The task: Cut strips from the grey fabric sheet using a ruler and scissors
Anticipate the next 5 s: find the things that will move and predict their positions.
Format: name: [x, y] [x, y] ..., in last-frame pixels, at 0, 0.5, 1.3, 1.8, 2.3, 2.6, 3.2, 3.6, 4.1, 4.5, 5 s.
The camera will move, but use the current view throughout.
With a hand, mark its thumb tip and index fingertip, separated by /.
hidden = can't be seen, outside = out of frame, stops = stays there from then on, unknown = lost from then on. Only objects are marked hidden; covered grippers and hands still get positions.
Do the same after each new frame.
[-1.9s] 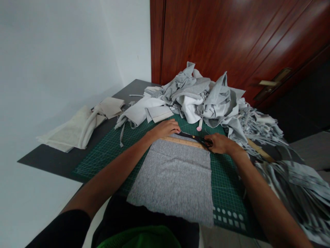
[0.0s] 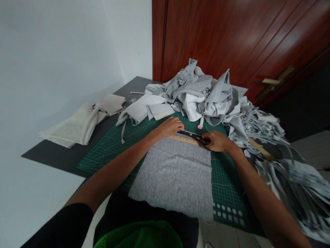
left hand: [183, 130]/[181, 132] [176, 122]/[178, 126] [169, 127]/[169, 128] [170, 127]/[170, 128] [171, 126]/[169, 128] [171, 125]/[169, 127] [175, 129]/[174, 130] [176, 128]/[174, 130] [176, 128]/[175, 130] [175, 127]/[174, 129] [175, 126]/[174, 128]

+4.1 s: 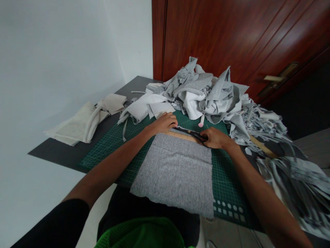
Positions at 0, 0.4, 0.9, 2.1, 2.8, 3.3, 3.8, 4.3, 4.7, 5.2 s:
left hand: [177, 126]/[175, 128] [175, 125]/[174, 127] [175, 124]/[174, 126] [178, 126]/[177, 128] [178, 125]/[176, 127] [178, 125]/[176, 128] [174, 120]/[175, 123] [166, 124]/[165, 125] [166, 122]/[166, 124] [172, 126]/[170, 127]

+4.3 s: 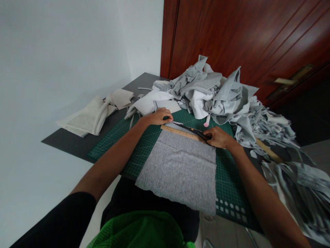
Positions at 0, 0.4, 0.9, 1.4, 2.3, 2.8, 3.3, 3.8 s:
left hand: [172, 121]/[171, 123] [172, 119]/[172, 122] [177, 124]/[175, 124] [179, 124]/[177, 125] [181, 124]/[179, 125] [181, 125]/[179, 126] [182, 123]/[180, 124] [170, 124]/[176, 118]

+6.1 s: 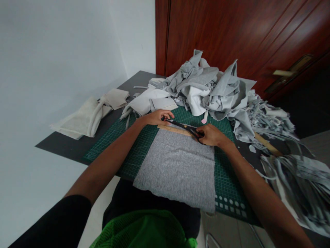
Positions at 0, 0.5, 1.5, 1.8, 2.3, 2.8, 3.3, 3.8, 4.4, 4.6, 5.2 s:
left hand: [170, 126]/[174, 120] [170, 126]/[174, 120] [171, 119]/[170, 121] stops
right hand: [198, 139]/[201, 138] [198, 138]/[201, 139] [199, 138]/[201, 139] [198, 139]/[201, 139] [197, 139]/[202, 139] [197, 140]/[199, 140] [195, 140]/[198, 140] [191, 140]/[195, 141] [190, 140]/[194, 141] [191, 141]/[194, 141] [191, 140]/[191, 140]

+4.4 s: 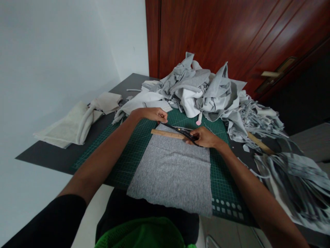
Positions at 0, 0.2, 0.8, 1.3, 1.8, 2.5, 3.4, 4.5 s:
black scissors: [184, 132] [184, 132] [183, 132] [183, 133] [203, 120] [243, 90] [198, 120] [205, 121]
wooden ruler: [181, 136] [181, 136] [181, 136] [181, 136] [181, 136] [181, 136] [184, 136] [183, 130]
grey fabric sheet: [175, 167] [175, 167] [175, 167] [175, 167] [175, 168] [175, 168] [174, 166] [174, 155]
left hand: [167, 124]/[162, 124] [167, 125]/[162, 124] [166, 125]/[162, 124] [168, 121]/[164, 121] [167, 93]/[163, 99] [229, 127]/[236, 127] [178, 142]/[183, 134] [175, 131]/[181, 128]
right hand: [186, 144]/[190, 144] [186, 144]/[189, 144] [186, 144]/[187, 143] [185, 143]/[192, 145] [199, 131]/[208, 132] [230, 110]/[235, 115] [199, 131]/[206, 132] [206, 132]/[212, 132]

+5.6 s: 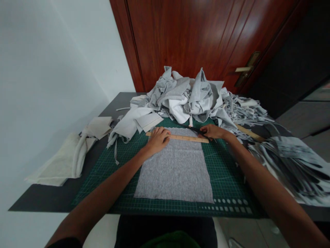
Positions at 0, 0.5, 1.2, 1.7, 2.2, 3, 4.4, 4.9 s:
black scissors: [197, 131] [199, 132] [221, 134] [223, 132] stops
wooden ruler: [177, 137] [176, 138] [176, 138] [176, 138] [176, 138] [172, 139] [151, 168] [151, 169]
grey fabric sheet: [174, 163] [173, 162] [174, 161] [174, 161] [174, 161] [174, 165] [175, 174] [178, 173]
left hand: [169, 138]/[170, 136] [168, 139]/[170, 135] [168, 142]/[170, 135] [161, 139]/[164, 132] [160, 138]/[167, 129] [156, 142]/[159, 134] [157, 164]/[165, 151] [156, 168]/[163, 153]
right hand: [199, 137]/[202, 137] [201, 138]/[205, 137] [229, 145]/[226, 141] [236, 139]/[232, 135] [171, 204]/[164, 182] [178, 211]/[169, 189] [197, 186]/[195, 166] [200, 175]/[196, 156]

